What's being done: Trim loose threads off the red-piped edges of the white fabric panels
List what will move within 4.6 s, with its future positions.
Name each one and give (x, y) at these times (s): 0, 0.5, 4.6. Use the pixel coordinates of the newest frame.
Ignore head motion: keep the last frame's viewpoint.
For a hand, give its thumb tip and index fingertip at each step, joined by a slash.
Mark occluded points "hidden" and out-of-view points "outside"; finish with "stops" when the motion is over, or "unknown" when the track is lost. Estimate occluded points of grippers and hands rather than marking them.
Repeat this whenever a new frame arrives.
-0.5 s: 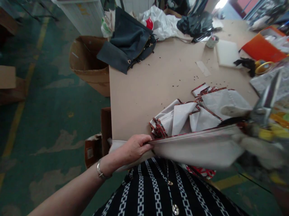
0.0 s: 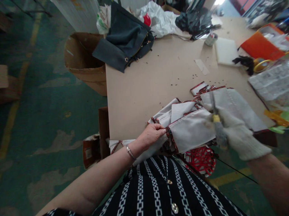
yellow-handled scissors: (215, 136) (184, 149) (185, 149)
chain of white red-piped fabric panels: (185, 131) (185, 127) (189, 126)

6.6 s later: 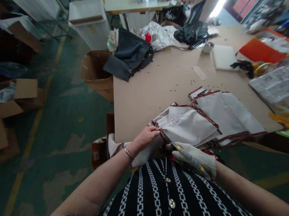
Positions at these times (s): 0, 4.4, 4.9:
chain of white red-piped fabric panels: (181, 126) (189, 136) (182, 124)
left hand: (161, 134)/(160, 136) (155, 144)/(155, 149) (166, 131)/(165, 134)

